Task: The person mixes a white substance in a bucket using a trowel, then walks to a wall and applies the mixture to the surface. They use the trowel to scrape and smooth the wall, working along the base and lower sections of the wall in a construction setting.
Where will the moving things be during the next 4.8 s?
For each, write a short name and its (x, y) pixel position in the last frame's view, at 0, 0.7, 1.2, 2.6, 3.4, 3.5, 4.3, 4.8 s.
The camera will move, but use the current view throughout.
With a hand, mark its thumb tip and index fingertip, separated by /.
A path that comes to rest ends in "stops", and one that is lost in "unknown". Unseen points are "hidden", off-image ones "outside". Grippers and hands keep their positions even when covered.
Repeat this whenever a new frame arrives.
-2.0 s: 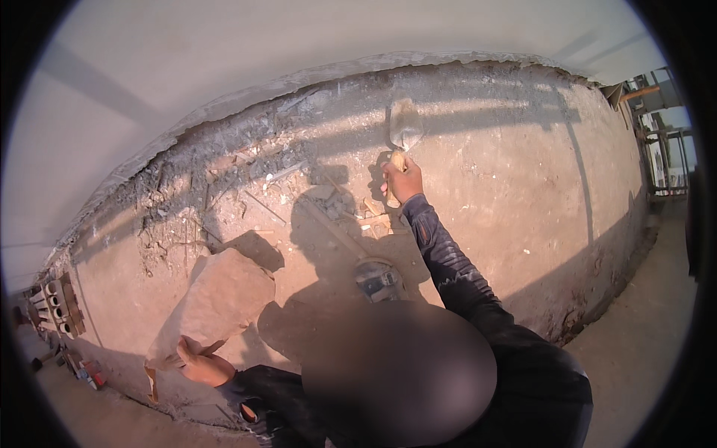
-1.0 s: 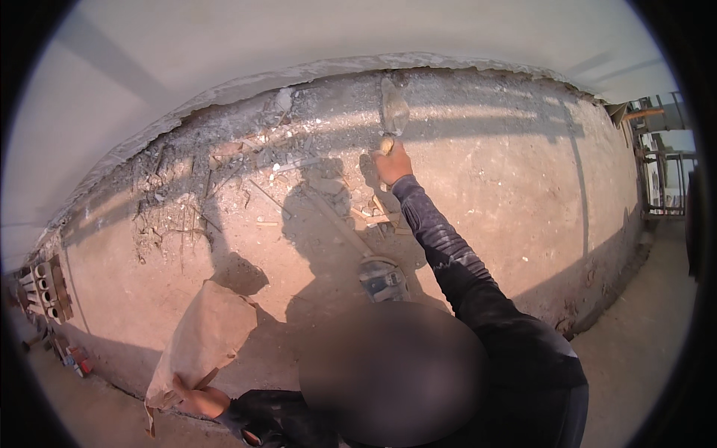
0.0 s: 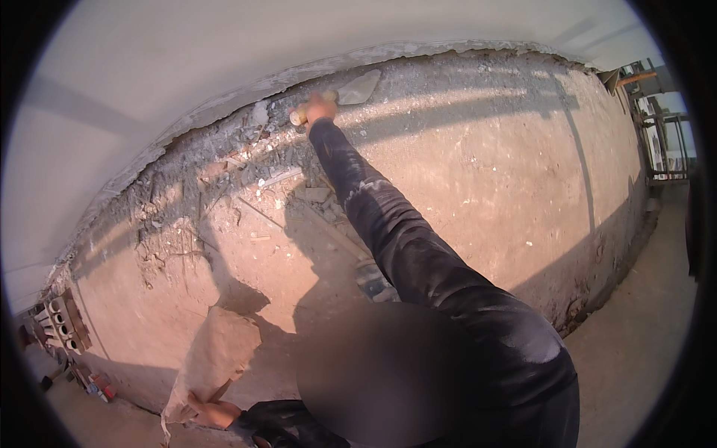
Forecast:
metal trowel with wooden handle: (344, 95) (342, 97) (384, 106) (256, 176) (282, 139) (243, 137) (267, 132) (247, 125)
torn brown paper bag: (217, 357) (220, 349) (219, 340) (215, 344) (134, 356) (124, 357) (114, 341) (124, 341)
left hand: (186, 392)/(184, 394) (186, 383)/(182, 387) (187, 375)/(183, 375) (191, 382)/(186, 376) (101, 382)/(103, 377) (91, 382)/(91, 377) (85, 368)/(85, 359) (87, 363)/(87, 355)
right hand: (316, 91)/(320, 95) (311, 96)/(314, 100) (362, 132)/(373, 129) (255, 208)/(258, 207) (248, 132)/(251, 136) (219, 143)/(220, 148) (231, 127)/(238, 130) (216, 127)/(223, 132)

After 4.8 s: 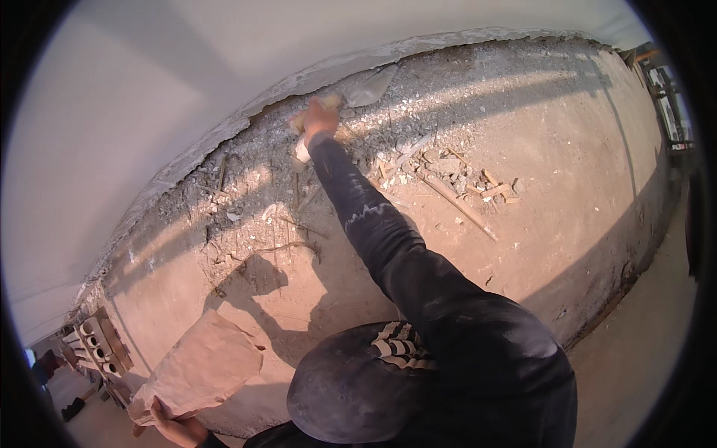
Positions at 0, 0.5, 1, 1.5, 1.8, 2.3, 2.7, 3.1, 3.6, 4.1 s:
metal trowel with wooden handle: (352, 96) (365, 100) (380, 109) (362, 142) (474, 144) (533, 191) (426, 209) (500, 122) (472, 125) (436, 130)
torn brown paper bag: (202, 366) (201, 361) (202, 352) (196, 353) (201, 349) (199, 297) (204, 266) (177, 298) (191, 318) (183, 341)
pile of rubble and wood scraps: (455, 175) (455, 175) (455, 175) (455, 175) (455, 175) (455, 175) (375, 203) (363, 197) stops
left hand: (152, 404)/(150, 393) (147, 399)/(148, 385) (146, 388)/(149, 373) (145, 391)/(146, 377) (144, 381)/(145, 368) (134, 329)/(134, 317) (146, 302)/(136, 294) (136, 327)/(135, 319) (153, 337)/(140, 332) (147, 368)/(140, 364)
right hand: (315, 97)/(318, 105) (326, 98)/(322, 102) (323, 99)/(321, 103) (350, 183)/(353, 180) (462, 185)/(475, 168) (498, 226)/(513, 219) (440, 252)/(449, 237) (498, 145)/(505, 137) (484, 146)/(490, 135) (447, 177)/(448, 158)

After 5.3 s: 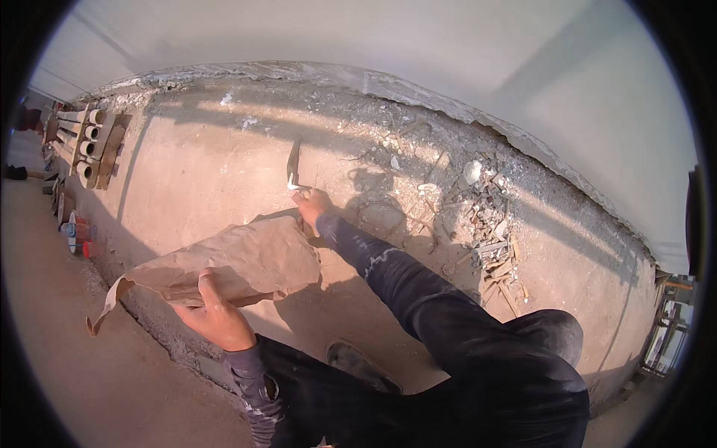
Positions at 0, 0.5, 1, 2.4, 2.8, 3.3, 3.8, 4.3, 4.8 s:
metal trowel with wooden handle: (295, 179) (372, 192) (288, 151) (387, 172) (397, 169) (395, 136) (379, 153) (418, 155) (433, 178)
torn brown paper bag: (227, 265) (244, 227) (206, 238) (252, 213) (255, 208) (261, 209) stops
left hand: (201, 275)/(175, 268) (224, 222)/(205, 215) (181, 255)/(156, 252) (221, 216)/(201, 211) (226, 210)/(209, 206) (220, 216)/(203, 208) (225, 211)/(206, 205) (227, 205)/(206, 197) (223, 206)/(197, 197)
right hand: (296, 194)/(303, 198) (362, 213)/(364, 216) (293, 167)/(297, 174) (387, 187)/(383, 188) (393, 185)/(389, 191) (398, 147)/(404, 138) (395, 166)/(402, 161) (418, 165)/(412, 173) (429, 179)/(420, 181)

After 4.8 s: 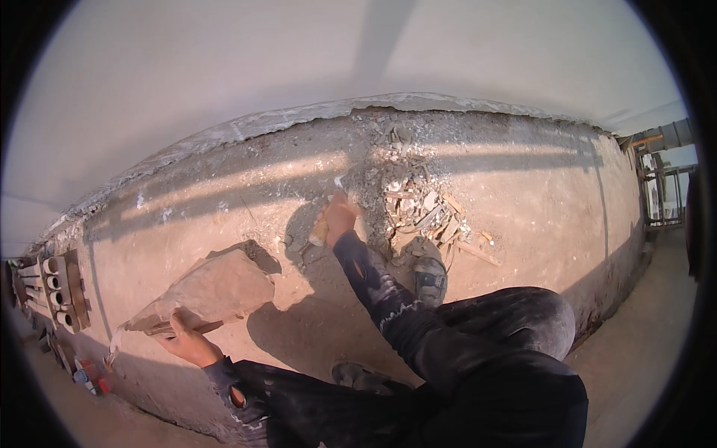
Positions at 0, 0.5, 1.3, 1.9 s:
metal trowel with wooden handle: (341, 183) (369, 152) (366, 145) (275, 245)
torn brown paper bag: (204, 295) (213, 284) (222, 282) (148, 329)
left hand: (172, 313)/(153, 314) (175, 302)/(158, 301) (182, 297)/(165, 295) (147, 346)/(135, 357)
right hand: (336, 186)/(330, 191) (363, 152)/(354, 157) (357, 149)/(353, 154) (283, 250)/(285, 260)

